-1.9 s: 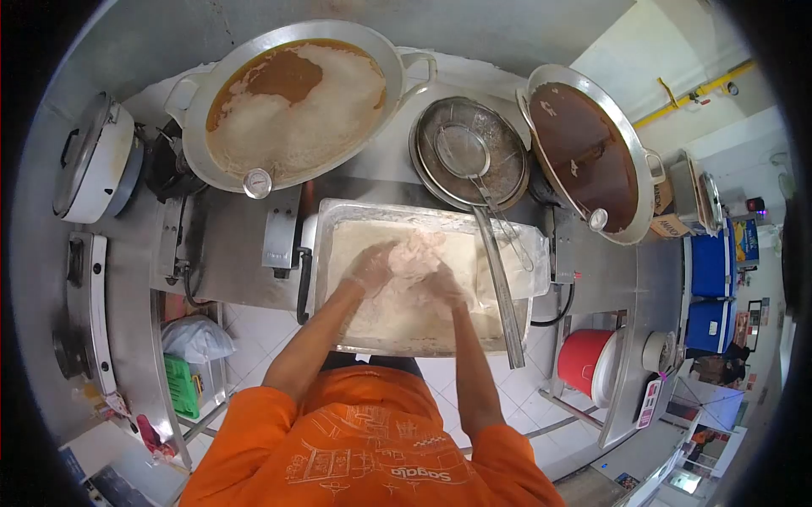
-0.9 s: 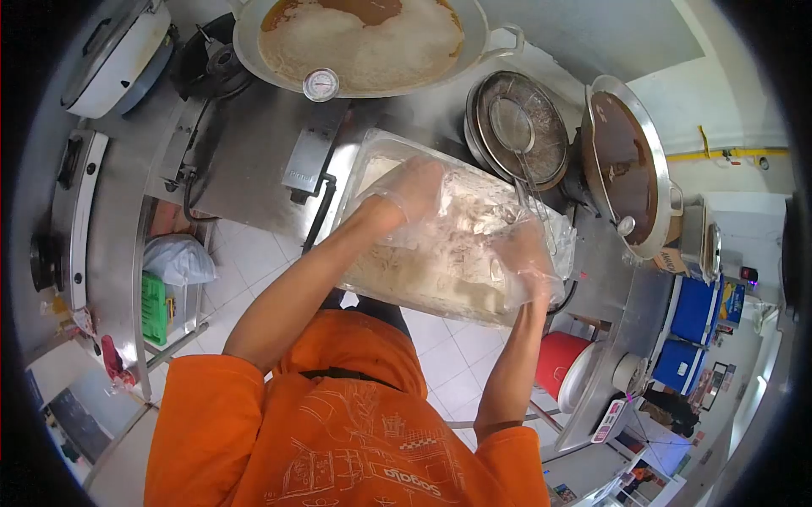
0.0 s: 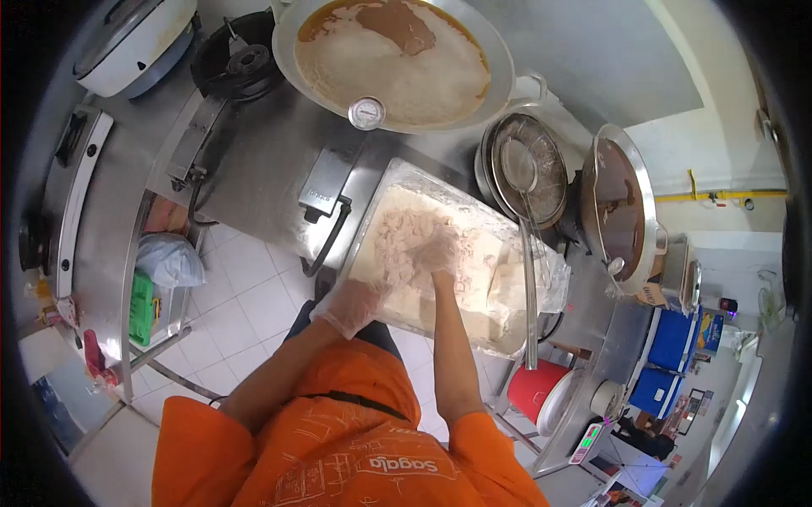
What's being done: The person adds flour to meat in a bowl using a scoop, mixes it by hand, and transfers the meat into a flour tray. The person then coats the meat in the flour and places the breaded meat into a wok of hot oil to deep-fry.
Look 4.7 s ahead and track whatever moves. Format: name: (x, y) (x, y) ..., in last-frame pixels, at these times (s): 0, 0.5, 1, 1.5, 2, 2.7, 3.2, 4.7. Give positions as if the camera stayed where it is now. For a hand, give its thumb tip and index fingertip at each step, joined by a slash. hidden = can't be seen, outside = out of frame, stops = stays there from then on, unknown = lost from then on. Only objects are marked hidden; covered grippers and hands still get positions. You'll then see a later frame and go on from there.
large clump of floured meat strips: (440, 238) (465, 246) (488, 246) (439, 45) (376, 30) hidden hidden hidden
clump of floured meat strips: (403, 251) (403, 251) (403, 251) (403, 251) (403, 251) (432, 244) (442, 246) (460, 244)
left hand: (377, 300)/(380, 295) (374, 305)/(377, 298) (373, 305)/(378, 299) (371, 300)/(369, 297) (361, 286)/(371, 282) (407, 267)/(411, 244) (429, 251)/(427, 230) (387, 299)/(386, 290)
right hand: (425, 244)/(438, 228) (474, 261)/(480, 246) (513, 250)/(514, 235) (465, 37)/(462, 28) outside (435, 275)/(452, 256) (445, 262)/(460, 243) (448, 245)/(459, 232)

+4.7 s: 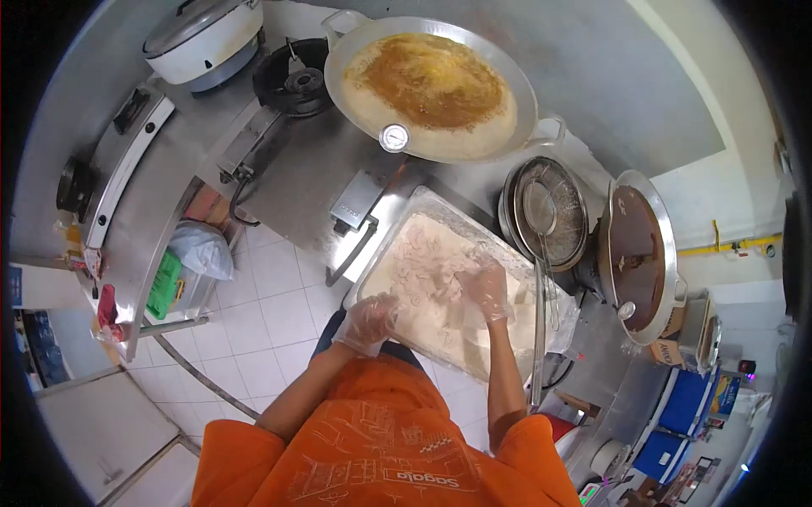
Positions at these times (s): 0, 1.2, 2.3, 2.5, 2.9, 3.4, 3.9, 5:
clump of floured meat strips: (469, 269) (456, 92) hidden hidden hidden hidden hidden hidden
small clump of floured meat strips: hidden (448, 274) (448, 274) (448, 274) (444, 272) (428, 270) (425, 265) (426, 248)
left hand: (394, 312)/(395, 304) (372, 302)/(379, 298) (431, 289)/(436, 276) (426, 283)/(430, 274) (424, 285)/(432, 266) (403, 275)/(406, 260) (411, 279)/(410, 259) (397, 309)/(398, 298)
right hand: (458, 269)/(470, 259) (456, 78)/(458, 74) (453, 314)/(457, 307) (514, 312)/(514, 307) (465, 271)/(473, 265) (449, 274)/(454, 267) (429, 276)/(442, 251) (420, 252)/(422, 241)

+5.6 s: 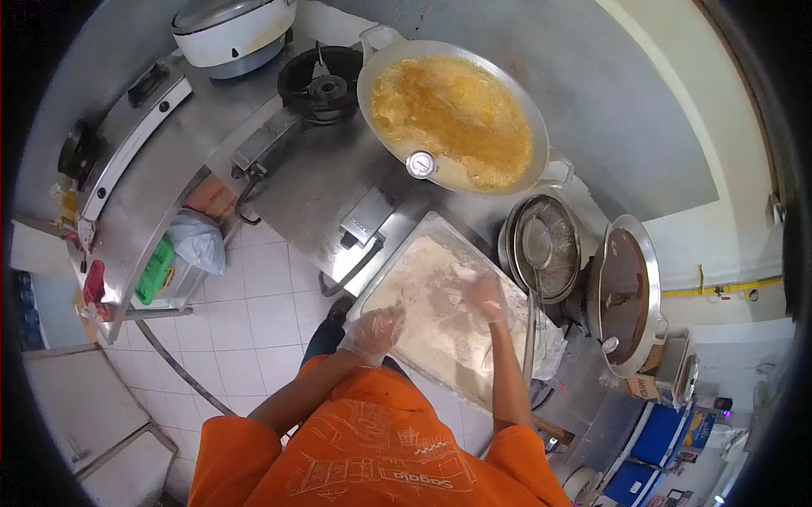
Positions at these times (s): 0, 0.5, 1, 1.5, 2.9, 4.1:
small clump of floured meat strips: (464, 281) (505, 134) (453, 105) hidden hidden hidden
few floured meat scraps: hidden hidden hidden hidden (420, 277) (433, 307)
left hand: (395, 331)/(398, 317) (377, 317)/(389, 308) (390, 327)/(392, 315) (417, 288)/(424, 271) (391, 309)/(390, 309) (423, 299)/(420, 297)
right hand: (454, 277)/(463, 269) (505, 121)/(507, 123) (536, 60)/(533, 49) (485, 301)/(484, 295) (415, 282)/(419, 267) (442, 298)/(443, 289)

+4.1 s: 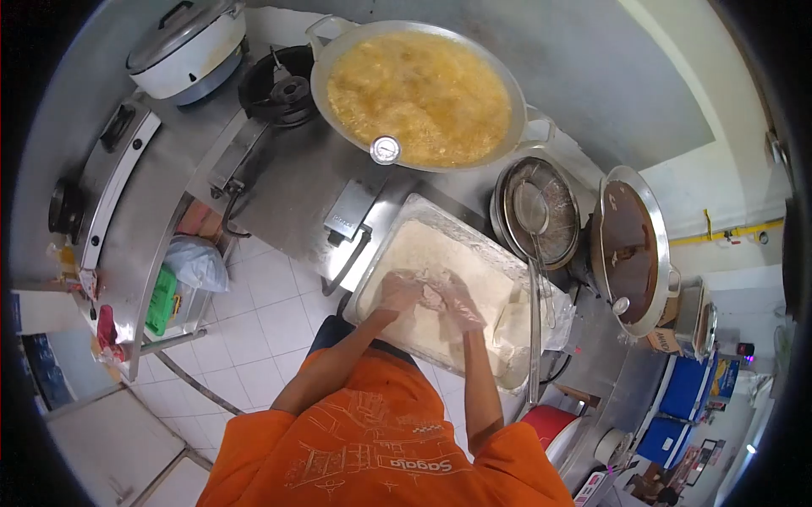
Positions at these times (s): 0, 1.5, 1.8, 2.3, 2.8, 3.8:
few floured meat scraps: (429, 292) (407, 286) (409, 281) (405, 284) (413, 276) (412, 264)
left hand: (418, 284)/(415, 282) (412, 300)/(414, 292) (420, 292)/(413, 281) (414, 292)/(404, 282) (419, 283)/(416, 276) (422, 272)/(413, 261)
right hand: (435, 282)/(436, 271) (454, 285)/(453, 277) (453, 300)/(457, 291) (436, 308)/(434, 301) (456, 288)/(455, 275) (436, 274)/(438, 260)

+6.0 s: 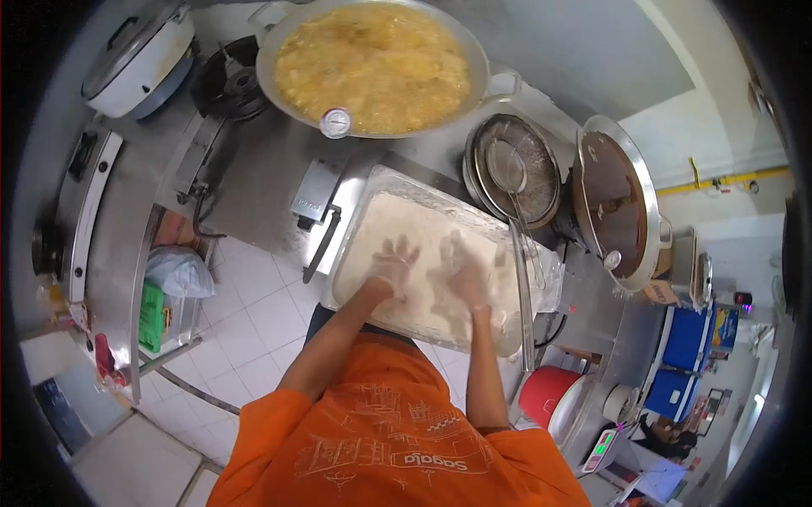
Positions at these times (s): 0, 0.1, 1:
left hand: (404, 276)/(409, 252) (413, 275)/(419, 254) (398, 280)/(389, 246)
right hand: (437, 272)/(455, 244) (418, 301)/(439, 262) (437, 282)/(445, 271)

